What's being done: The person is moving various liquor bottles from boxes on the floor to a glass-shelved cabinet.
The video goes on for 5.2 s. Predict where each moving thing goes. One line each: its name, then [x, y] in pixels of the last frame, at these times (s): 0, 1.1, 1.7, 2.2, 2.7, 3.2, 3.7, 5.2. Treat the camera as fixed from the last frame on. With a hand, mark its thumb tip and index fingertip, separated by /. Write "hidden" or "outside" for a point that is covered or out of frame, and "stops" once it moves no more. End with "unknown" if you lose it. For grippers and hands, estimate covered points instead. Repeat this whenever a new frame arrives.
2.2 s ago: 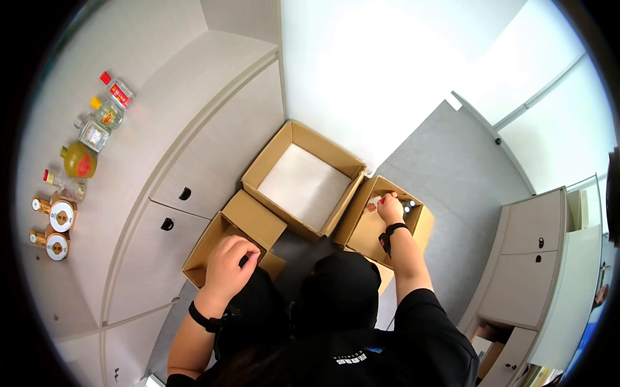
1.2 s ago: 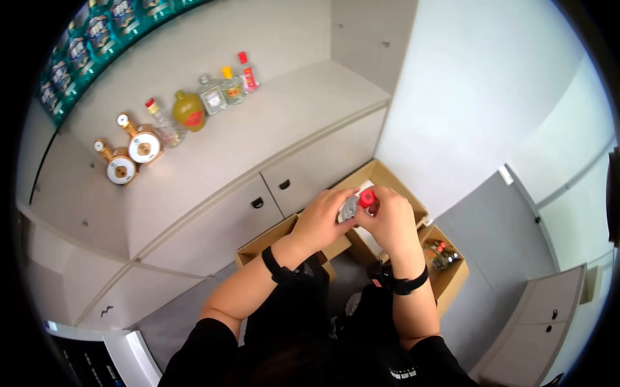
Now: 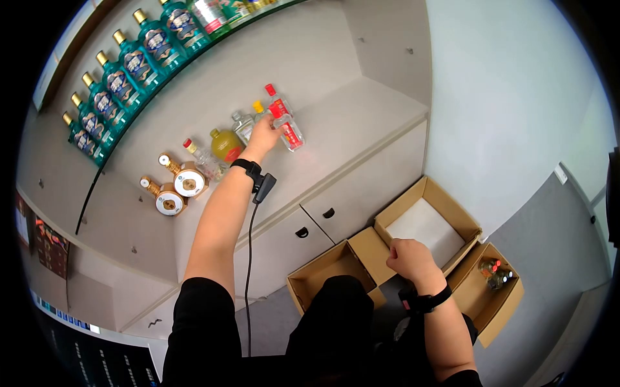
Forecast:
clear bottle with red cap and red label: [288, 130] [285, 113] [284, 110] [284, 108] [282, 104] stops
square glass bottle with blue label: [497, 282] [497, 282] [497, 282] [497, 282] [497, 282] [496, 281] [495, 280] [383, 236]
left hand: [285, 124]/[278, 115] [280, 108]/[281, 97] [281, 113]/[282, 95] [291, 116]/[284, 95] [400, 217]/[406, 212] [415, 277]/[422, 273] [391, 275]/[398, 271] [375, 241]/[381, 215]
right hand: [394, 256]/[395, 254] [402, 265]/[407, 262] [400, 263]/[406, 260] [399, 259]/[403, 255] [413, 249]/[418, 247] [498, 245]/[499, 245] [498, 280]/[501, 272] [390, 231]/[395, 215]

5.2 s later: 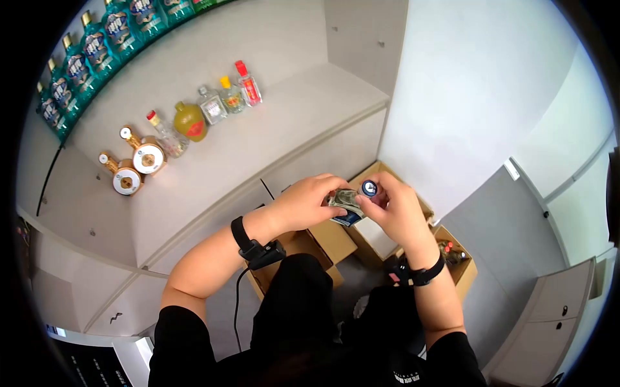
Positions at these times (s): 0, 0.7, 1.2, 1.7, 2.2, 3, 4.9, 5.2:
square glass bottle with blue label: [351, 204] [281, 104] [280, 98] [277, 95] [282, 94] [273, 85] [266, 78] [267, 77]
left hand: [342, 210]/[348, 186] [279, 104]/[270, 96] [277, 97]/[267, 90] [275, 94]/[264, 85] [275, 87]/[276, 64] [268, 81]/[273, 68] [259, 81]/[263, 66] [262, 85]/[264, 73]
right hand: [359, 198]/[363, 184] [344, 218]/[343, 213] stops

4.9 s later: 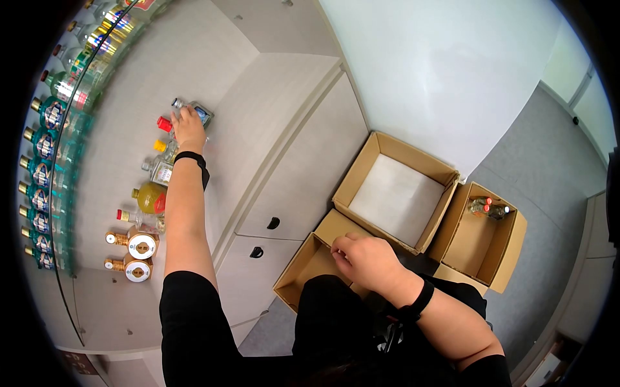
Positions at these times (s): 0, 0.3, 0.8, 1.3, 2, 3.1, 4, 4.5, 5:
square glass bottle with blue label: [498, 212] [498, 212] [498, 212] [497, 212] [495, 212] [279, 234] [201, 199] [211, 189] [218, 147]
left hand: [192, 120]/[188, 103] [197, 123]/[194, 109] [238, 126]/[241, 111] [331, 269]/[337, 263] [290, 277]/[296, 272] [249, 262]/[224, 225] [204, 217]/[194, 203] [212, 210]/[201, 198] [228, 221]/[218, 209]

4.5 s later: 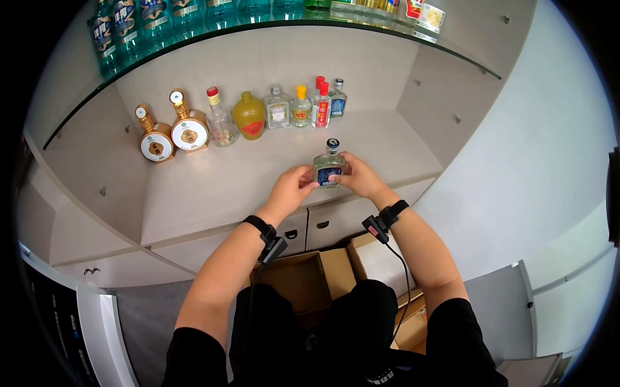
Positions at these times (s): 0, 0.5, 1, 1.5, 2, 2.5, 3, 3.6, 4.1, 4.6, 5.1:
square glass bottle with blue label: [329, 168] [350, 146] [348, 120] [341, 110] stops
left hand: [316, 182]/[312, 165] [323, 200]/[320, 185] [322, 200]/[320, 186] [322, 200]/[321, 186] [322, 200]/[321, 186] [322, 201]/[322, 186] [322, 200]/[322, 185] [322, 200]/[321, 185] [321, 200]/[320, 185] [314, 196]/[316, 185] [309, 195]/[313, 186]
right hand: [330, 176]/[331, 160] [351, 153]/[353, 140] [348, 125]/[354, 120] [342, 114]/[350, 111] [341, 113]/[351, 106] [355, 115]/[363, 106] [319, 132]/[321, 127] [324, 125]/[323, 126] [387, 179]/[384, 175] [443, 292]/[444, 291] [431, 314]/[434, 311]

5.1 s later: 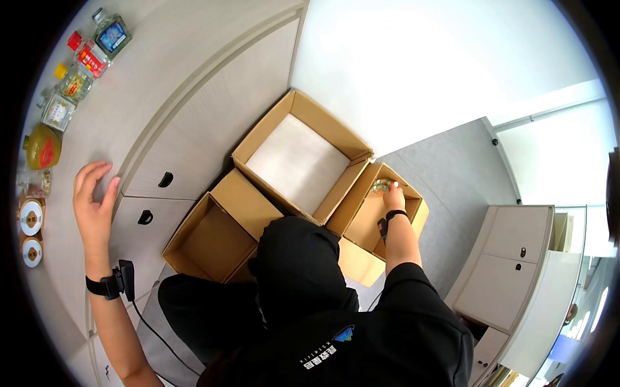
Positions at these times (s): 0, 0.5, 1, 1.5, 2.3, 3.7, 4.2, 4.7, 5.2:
small bottle with orange label and red cap: [382, 188] [384, 191] [342, 112] [129, 49] [135, 47] [149, 13] [146, 6] [148, 2] [134, 10]
left hand: [110, 178]/[105, 165] [110, 179]/[103, 166] [113, 179]/[101, 172] [114, 183]/[104, 177] stops
right hand: [385, 189]/[387, 183] [391, 190]/[395, 187] [368, 108]/[369, 96] [142, 16]/[146, 5] [126, 32]/[130, 20] [132, 32]/outside [143, 11]/outside outside [129, 7]/outside

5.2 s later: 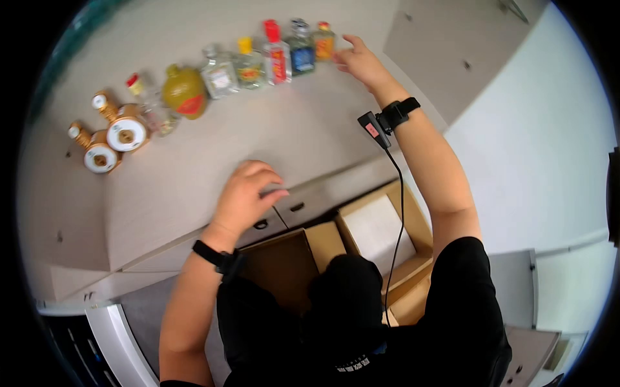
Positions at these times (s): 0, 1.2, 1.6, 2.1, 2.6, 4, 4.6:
small bottle with orange label and red cap: hidden [437, 278] [435, 289] [446, 246] [335, 246] [311, 107] [328, 59]
left hand: [284, 193]/[278, 182] [272, 188]/[272, 177] [281, 189]/[278, 178] stops
right hand: [337, 51]/[343, 37] [438, 281]/[442, 280] [439, 287]/[443, 287] [455, 240]/[459, 235] [371, 129]/[373, 117] [315, 113]/[342, 81] [325, 66]/[351, 47]

